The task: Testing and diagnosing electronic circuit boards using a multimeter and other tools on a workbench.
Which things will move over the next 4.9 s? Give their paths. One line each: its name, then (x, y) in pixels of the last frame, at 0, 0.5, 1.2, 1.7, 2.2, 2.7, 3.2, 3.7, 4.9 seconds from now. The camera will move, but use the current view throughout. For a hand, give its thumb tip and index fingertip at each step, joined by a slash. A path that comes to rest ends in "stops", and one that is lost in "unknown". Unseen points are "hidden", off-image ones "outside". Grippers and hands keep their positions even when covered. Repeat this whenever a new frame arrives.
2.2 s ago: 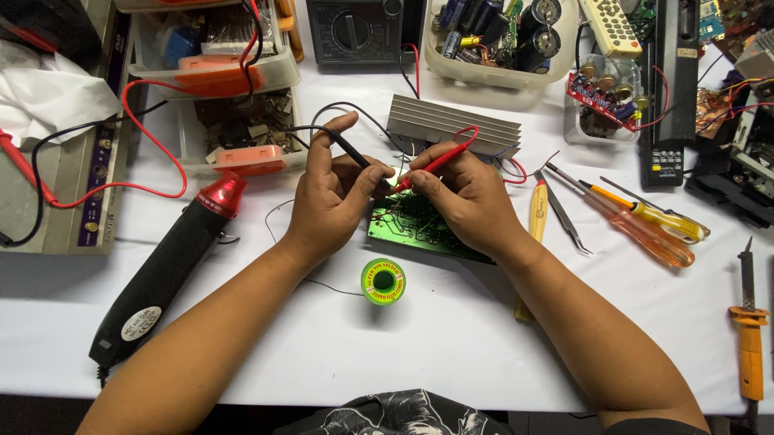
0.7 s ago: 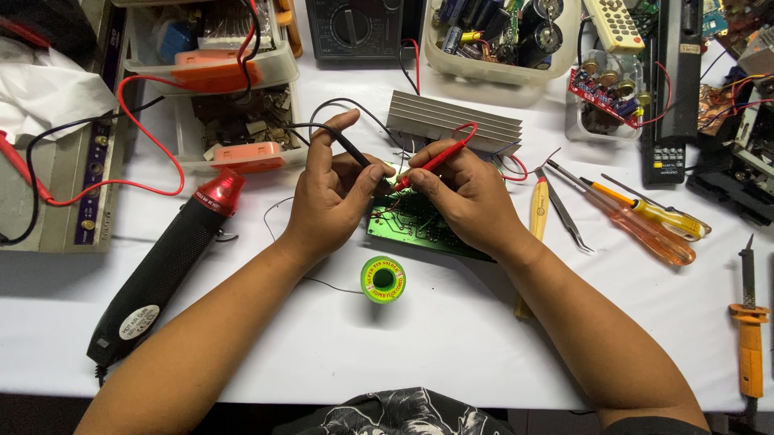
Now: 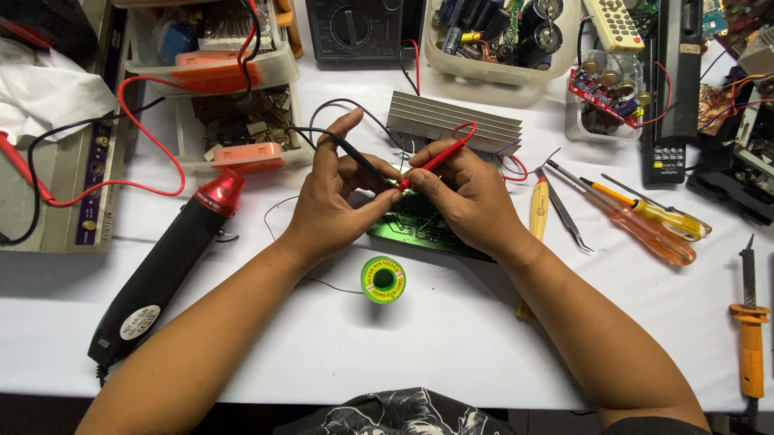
right hand: (417, 170)/(412, 161) (419, 170)/(415, 158) (423, 171)/(421, 145) (509, 88)/(497, 118) outside (390, 1)/outside (397, 0)/outside stops

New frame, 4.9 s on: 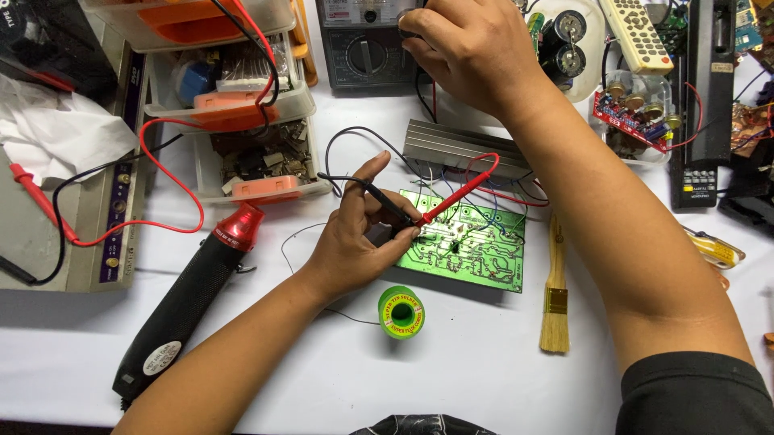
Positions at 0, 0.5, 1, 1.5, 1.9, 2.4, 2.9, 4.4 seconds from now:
black multimeter probe: (388, 203) (389, 203) (389, 203) (391, 204) (390, 205) (387, 204) (383, 199) (377, 191)
red multimeter probe: (457, 196) (458, 196) (458, 196) (460, 194) (463, 199) (461, 202) (519, 176) (486, 190)
left hand: (415, 235)/(389, 158) (415, 235)/(388, 159) (415, 235)/(387, 159) (418, 235)/(389, 158) (420, 235)/(389, 158) (418, 237)/(383, 156) (414, 229)/(363, 146) (402, 220)/(346, 139)
right hand: (413, 34)/(415, 25) (414, 36)/(414, 24) (413, 35)/(413, 23) (593, 33)/(592, 44) (502, 215)/(511, 192) (453, 206)/(443, 201) (524, 169)/(504, 171) (484, 188)/(469, 189)

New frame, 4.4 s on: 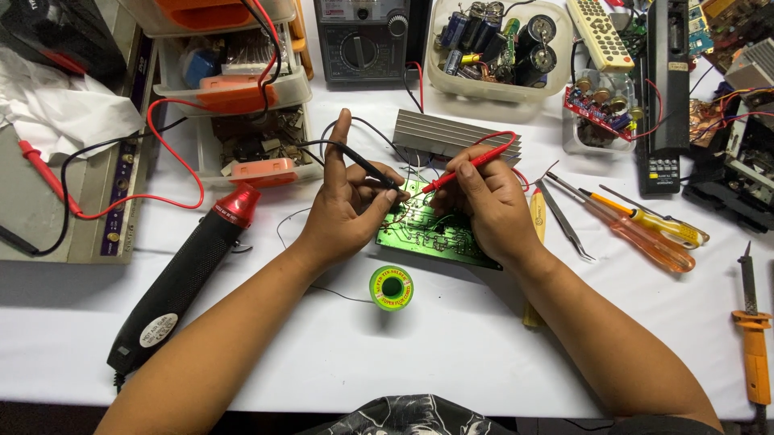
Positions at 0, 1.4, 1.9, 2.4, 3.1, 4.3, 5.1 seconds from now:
red multimeter probe: (467, 167) (454, 175) (454, 176) (454, 176) (454, 176) (469, 173) (469, 173)
left hand: (389, 195)/(337, 116) (403, 210)/(354, 120) (403, 211)/(354, 120) (403, 211)/(354, 120) (404, 212)/(353, 120) (394, 199)/(348, 122) (394, 200)/(347, 123)
right hand: (464, 164)/(451, 167) (447, 175)/(437, 175) (446, 176)/(436, 176) (446, 176)/(434, 176) (446, 175)/(436, 175) (468, 163)/(456, 174) (467, 164)/(456, 174)

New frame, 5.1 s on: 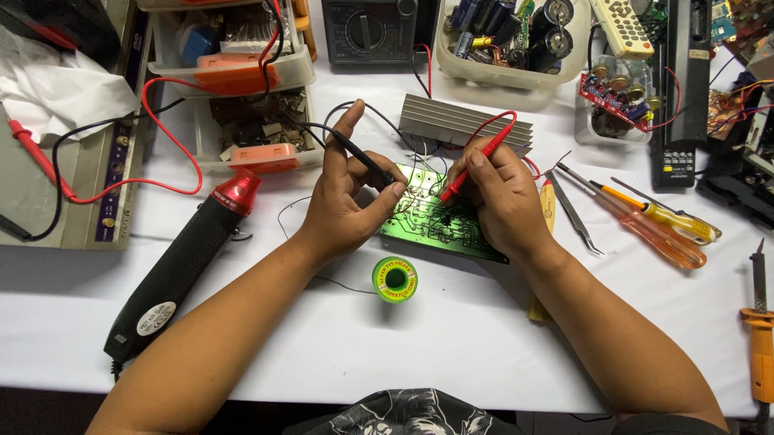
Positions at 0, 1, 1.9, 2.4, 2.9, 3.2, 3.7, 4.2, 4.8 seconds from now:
black multimeter probe: (365, 160) (345, 141) (365, 147) (373, 174) stops
red multimeter probe: (476, 163) (549, 151) (525, 214) stops
yellow and white screwdriver: (668, 219) (668, 219) (668, 219) (667, 218) (704, 204) (641, 176) outside (392, 37) (426, 33)
left hand: (399, 189)/(352, 107) (368, 157)/(357, 103) (359, 164)/(338, 163) (360, 156)/(368, 139) (388, 137)/(395, 107) (494, 149)/(528, 101) (394, 26)/outside (406, 41)/outside (408, 54)/outside
right hand: (477, 153)/(464, 164) (533, 154)/(515, 142) (699, 204)/(686, 183) (665, 214)/(654, 204) (688, 213)/(690, 190) (616, 173)/(623, 145) (476, 21)/outside (393, 56)/(404, 43) (416, 58)/(427, 37)

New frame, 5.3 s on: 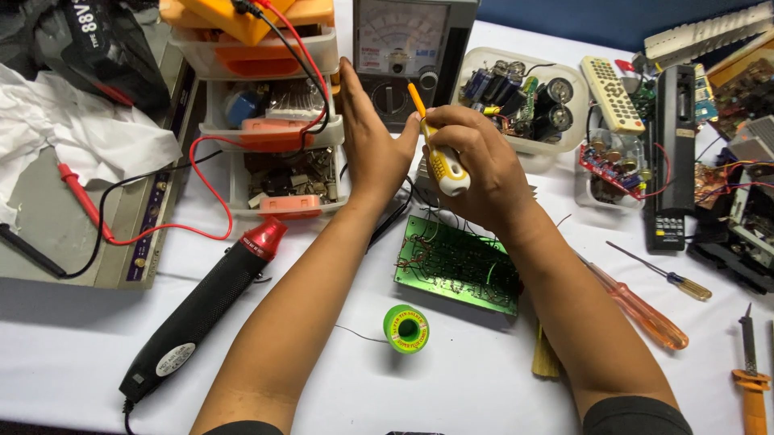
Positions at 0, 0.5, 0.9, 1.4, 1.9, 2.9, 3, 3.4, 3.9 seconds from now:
yellow and white screwdriver: (437, 149) (418, 142) (418, 141) (409, 139) stops
left hand: (413, 114)/(343, 64) (405, 113)/(343, 63) (405, 114)/(344, 64) (399, 116)/(344, 64) (400, 115)/(343, 64) (401, 113)/(344, 64) (400, 114)/(343, 63) stops
right hand: (429, 153)/(435, 139) (424, 152)/(413, 131) (416, 142)/(413, 126) (405, 138)/(401, 117) (404, 141)/(402, 115) (403, 139)/(402, 118) stops

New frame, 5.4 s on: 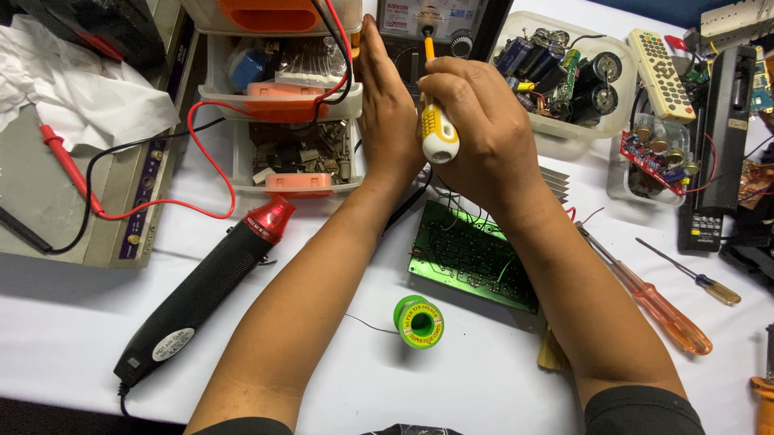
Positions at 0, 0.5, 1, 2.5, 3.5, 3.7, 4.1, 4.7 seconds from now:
left hand: (413, 81)/(366, 24) (419, 82)/(366, 24) (414, 82)/(366, 23) (420, 84)/(366, 22) (427, 78)/(366, 24) stops

